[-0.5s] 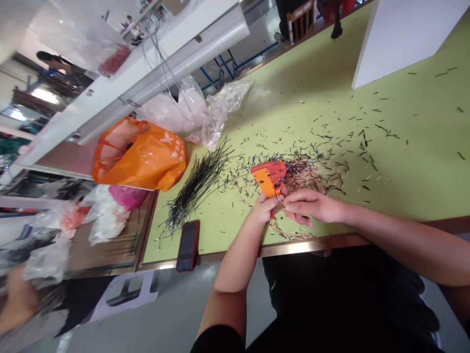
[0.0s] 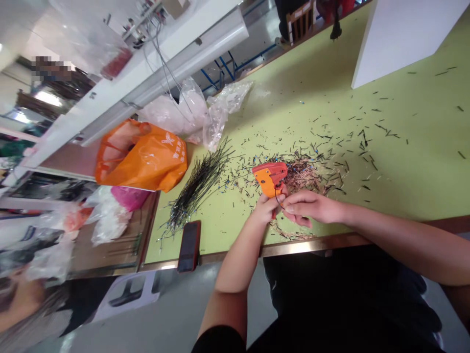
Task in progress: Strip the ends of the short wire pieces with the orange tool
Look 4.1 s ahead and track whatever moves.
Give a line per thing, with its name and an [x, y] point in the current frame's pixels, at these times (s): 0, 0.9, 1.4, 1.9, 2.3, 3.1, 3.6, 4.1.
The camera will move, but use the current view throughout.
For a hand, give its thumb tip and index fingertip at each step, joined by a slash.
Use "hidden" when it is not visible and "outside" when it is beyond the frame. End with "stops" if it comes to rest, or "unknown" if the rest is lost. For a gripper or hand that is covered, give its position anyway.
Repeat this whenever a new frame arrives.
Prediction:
short black wire piece: [281, 203] [309, 185] [310, 181] [307, 178] [304, 177] [307, 179] [304, 178] [301, 172]
left hand: [285, 196]/[282, 199] [271, 195]/[277, 202] [273, 198]/[283, 208] [274, 199]/[283, 209] [276, 197]/[283, 206] [274, 198]/[285, 207] [279, 198]/[284, 207] [284, 194]/[283, 207]
right hand: [282, 210]/[295, 222] [313, 187]/[330, 199] [320, 185]/[335, 192] [313, 182]/[328, 189] [310, 182]/[324, 189] [310, 182]/[325, 186] [306, 181]/[322, 186] [302, 164]/[300, 184]

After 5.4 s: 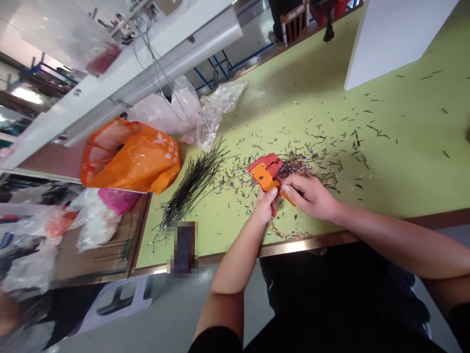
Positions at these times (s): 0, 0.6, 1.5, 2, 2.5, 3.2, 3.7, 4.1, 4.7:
orange wire stripper: [266, 176] [266, 177] [265, 178] [266, 177] [273, 180] [275, 179] [247, 174] [262, 176] [267, 177]
short black wire piece: [285, 184] [287, 185] [282, 187] [282, 187] [295, 170] [297, 171] [319, 149] [284, 181] [285, 179]
left hand: [277, 188]/[275, 182] [278, 187]/[278, 182] [278, 188]/[276, 199] [276, 186]/[275, 200] [274, 191]/[283, 204] [284, 188]/[282, 204] [244, 168]/[259, 187] [265, 187]/[272, 186] [281, 193]/[280, 189]
right hand: [284, 188]/[286, 195] [283, 189]/[287, 196] [280, 191]/[284, 202] [278, 192]/[283, 202] [292, 168]/[301, 184] [293, 168]/[308, 180] [318, 141]/[328, 160] [284, 183]/[289, 198] [285, 178]/[290, 192]

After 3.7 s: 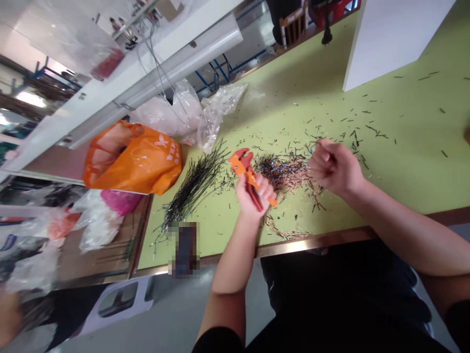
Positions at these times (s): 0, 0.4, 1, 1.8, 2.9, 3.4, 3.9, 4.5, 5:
orange wire stripper: [248, 175] [262, 177] [267, 178] stops
short black wire piece: [318, 149] [284, 181] [284, 179] [284, 180] [286, 181] [284, 185] [283, 187] [284, 187] [291, 170]
left hand: [244, 169]/[259, 187] [265, 188]/[272, 186] [281, 193]/[280, 189] [280, 190]/[282, 181] [279, 189]/[283, 183] [281, 189]/[277, 199] [281, 188]/[277, 203] [278, 187]/[276, 205] [264, 185]/[282, 201]
right hand: [316, 141]/[327, 160] [284, 183]/[289, 198] [284, 178]/[289, 192] [284, 183]/[292, 197] [287, 178]/[290, 191] [284, 189]/[290, 202] [282, 192]/[287, 204] [278, 191]/[289, 204] [291, 171]/[296, 185]

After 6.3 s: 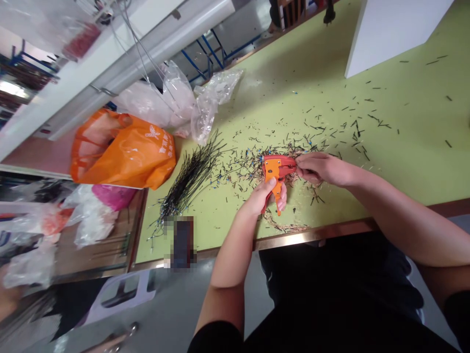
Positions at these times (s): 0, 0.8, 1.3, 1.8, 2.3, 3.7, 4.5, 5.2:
orange wire stripper: [275, 175] [274, 172] [261, 172] [263, 167] [265, 166] [267, 171] stops
short black wire piece: [297, 165] [295, 159] [301, 160] [285, 171] [291, 166] [280, 181] [280, 183] [292, 164]
left hand: [275, 178]/[282, 198] [276, 175]/[279, 196] [241, 168]/[269, 191] [255, 168]/[274, 179] [277, 178]/[280, 174] [273, 181]/[273, 191] [271, 182]/[274, 200] [260, 180]/[279, 189]
right hand: [297, 166]/[305, 177] [291, 160]/[299, 173] [301, 152]/[305, 168] [282, 167]/[286, 183] [288, 160]/[289, 174] [280, 187]/[283, 196] [276, 187]/[283, 200] [292, 165]/[295, 167]

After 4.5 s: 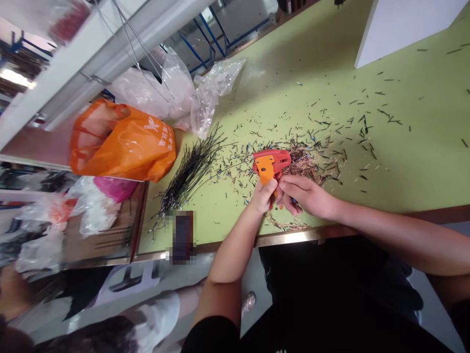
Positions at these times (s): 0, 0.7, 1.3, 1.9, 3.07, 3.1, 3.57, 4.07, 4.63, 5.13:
short black wire piece: [281, 180] [294, 162] [297, 160] [297, 157] [290, 164] [290, 164] [284, 173] [285, 170] [285, 172] [284, 174]
left hand: [272, 179]/[274, 198] [260, 178]/[280, 187] [267, 180]/[282, 190] [270, 175]/[281, 192] [253, 173]/[279, 180] [254, 173]/[280, 180] [264, 174]/[281, 168] [271, 177]/[281, 173] [269, 174]/[282, 169] [267, 175]/[281, 174]
right hand: [276, 185]/[284, 199] [294, 162]/[297, 165] [295, 161]/[301, 165] [294, 158]/[303, 167] [288, 162]/[290, 174] [288, 162]/[290, 174] [283, 177]/[289, 189] [287, 172]/[292, 185] [287, 175]/[293, 187] [287, 180]/[287, 190]

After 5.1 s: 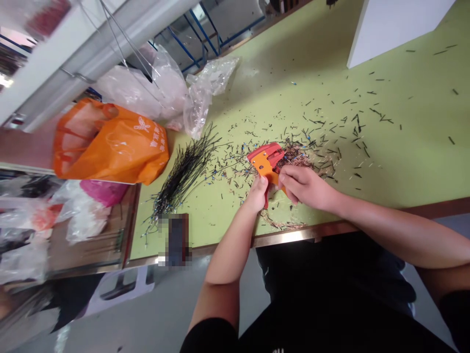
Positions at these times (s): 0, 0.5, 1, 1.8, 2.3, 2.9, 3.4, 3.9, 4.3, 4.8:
orange wire stripper: [265, 165] [265, 166] [265, 168] [265, 171] [273, 172] [273, 170] [275, 170] [271, 168] [265, 168] [264, 167]
short black wire piece: [280, 174] [277, 177] [277, 179] [290, 163] [296, 161] [293, 157] [296, 157] [294, 154] [298, 154] [283, 163]
right hand: [282, 179]/[283, 189] [277, 182]/[280, 194] [276, 182]/[279, 195] [288, 164]/[300, 181] [297, 163]/[308, 172] [294, 159]/[307, 170] [298, 162]/[312, 168] [294, 156]/[300, 167] [306, 135]/[309, 155] [281, 164]/[289, 176]

